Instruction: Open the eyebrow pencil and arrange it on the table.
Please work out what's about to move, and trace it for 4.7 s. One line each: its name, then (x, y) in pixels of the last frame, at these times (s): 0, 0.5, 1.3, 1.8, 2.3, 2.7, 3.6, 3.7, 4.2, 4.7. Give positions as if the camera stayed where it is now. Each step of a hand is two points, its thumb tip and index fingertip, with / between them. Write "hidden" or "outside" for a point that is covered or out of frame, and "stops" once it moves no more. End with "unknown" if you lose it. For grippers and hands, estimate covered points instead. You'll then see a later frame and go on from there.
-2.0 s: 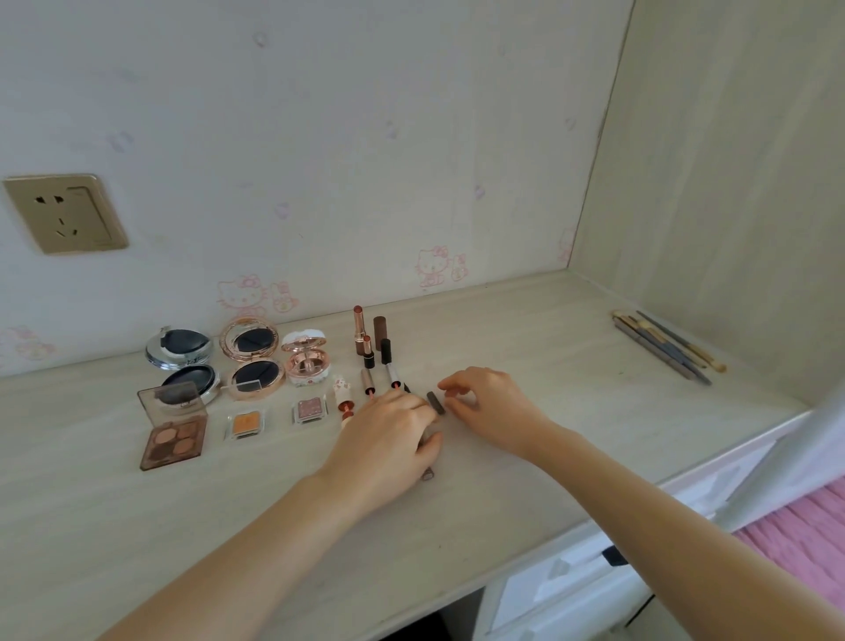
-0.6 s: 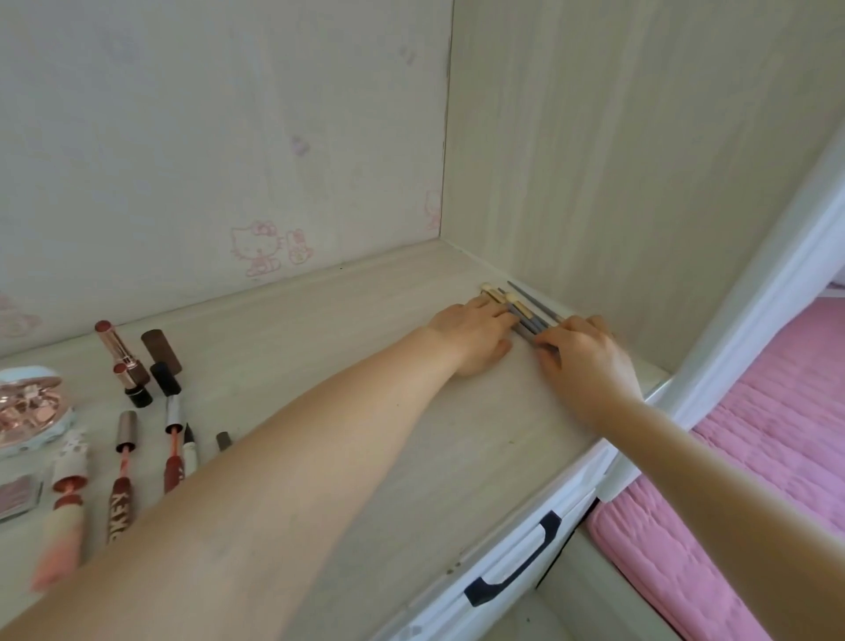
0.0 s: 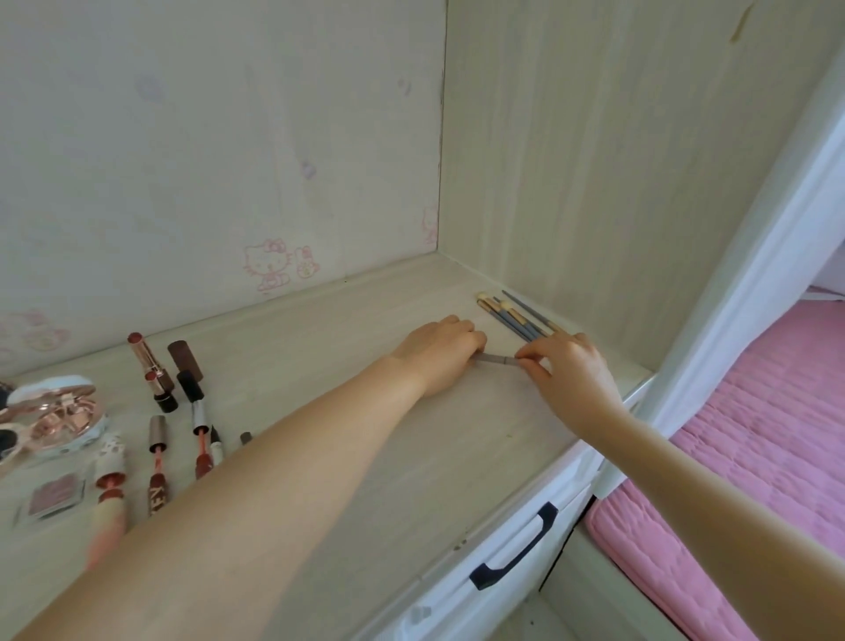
grey eyebrow pencil: (486, 358) (347, 384) outside outside outside outside outside outside outside outside
grey eyebrow pencil cap: (520, 362) (425, 377) (3, 568) outside outside outside outside outside outside (40, 520)
left hand: (474, 348)/(477, 349) (348, 393)/(351, 385) outside outside outside outside outside outside outside outside
right hand: (522, 355)/(517, 355) (430, 378)/(419, 370) outside outside outside outside outside outside outside (13, 549)/outside

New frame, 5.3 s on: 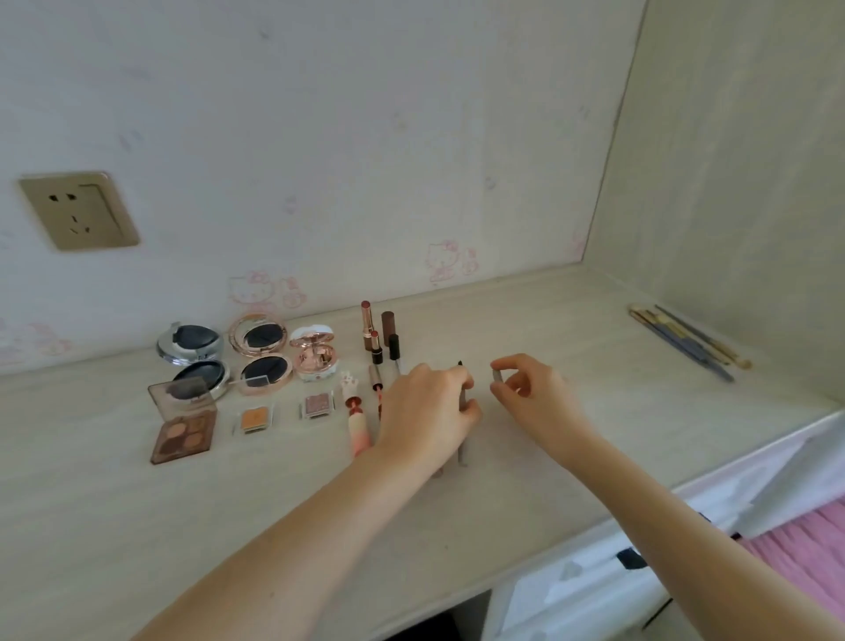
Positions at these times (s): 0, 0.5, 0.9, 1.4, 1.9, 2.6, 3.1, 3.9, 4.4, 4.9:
grey eyebrow pencil: (462, 412) (479, 434) (467, 413) (448, 409) (447, 401) (441, 385) stops
grey eyebrow pencil cap: (498, 377) (497, 383) (479, 387) (453, 396) (450, 395) stops
thin blue-handled makeup brush: (667, 337) (667, 337) (667, 337) (667, 337) (667, 337) (667, 337) (667, 337) (654, 340) (631, 330) (605, 326)
left hand: (475, 395)/(474, 375) (483, 391)/(469, 404) (498, 453)/(483, 416) (480, 464)/(459, 440) (479, 436)/(468, 416) (603, 361)/(609, 358) (641, 341)/(681, 319) (642, 331)/(657, 324) (635, 327)/(635, 328) (596, 331)/(593, 324)
right hand: (494, 380)/(490, 365) (492, 386)/(490, 370) (476, 387)/(472, 373) (463, 390)/(441, 376) (506, 389)/(475, 367) (699, 378)/(675, 360) (736, 339)/(725, 321) (704, 340)/(698, 333) (693, 339)/(705, 337) (704, 341)/(722, 350)

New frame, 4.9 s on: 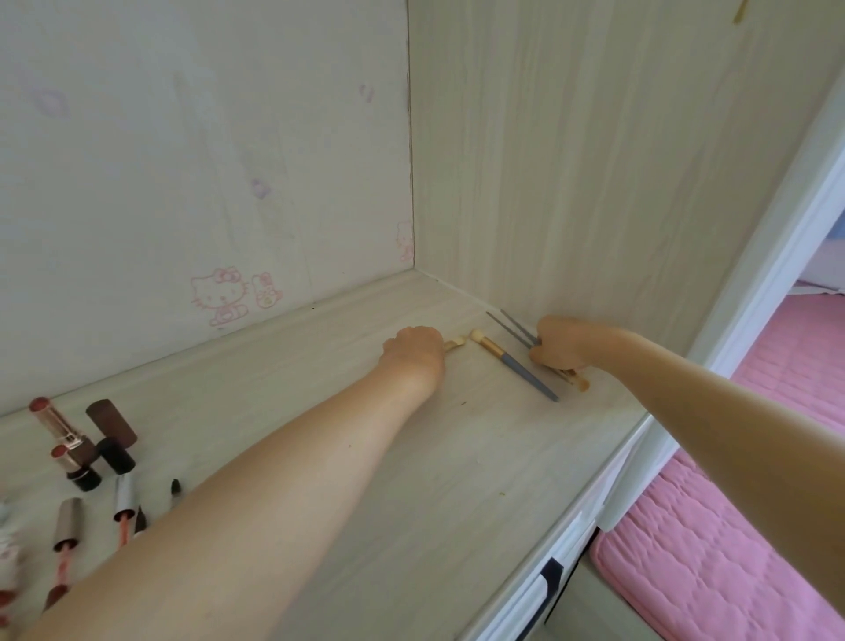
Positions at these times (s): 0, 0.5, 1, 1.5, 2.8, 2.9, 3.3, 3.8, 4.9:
thick blue-handled makeup brush: (515, 365) (515, 366) (448, 379) (305, 408) outside outside outside outside outside
thin blue-handled makeup brush: (429, 350) (467, 340) (443, 351) (304, 412) outside outside outside outside outside
bunch of slim makeup brushes: (537, 352) (553, 350) (549, 351) (437, 384) outside outside outside outside outside
left hand: (420, 358)/(419, 347) (500, 339)/(475, 342) (467, 353)/(448, 356) (338, 364)/(351, 383) outside outside outside outside outside
right hand: (532, 348)/(548, 357) (546, 350)/(559, 369) (542, 353)/(551, 367) (437, 373)/(428, 391) outside outside outside outside outside

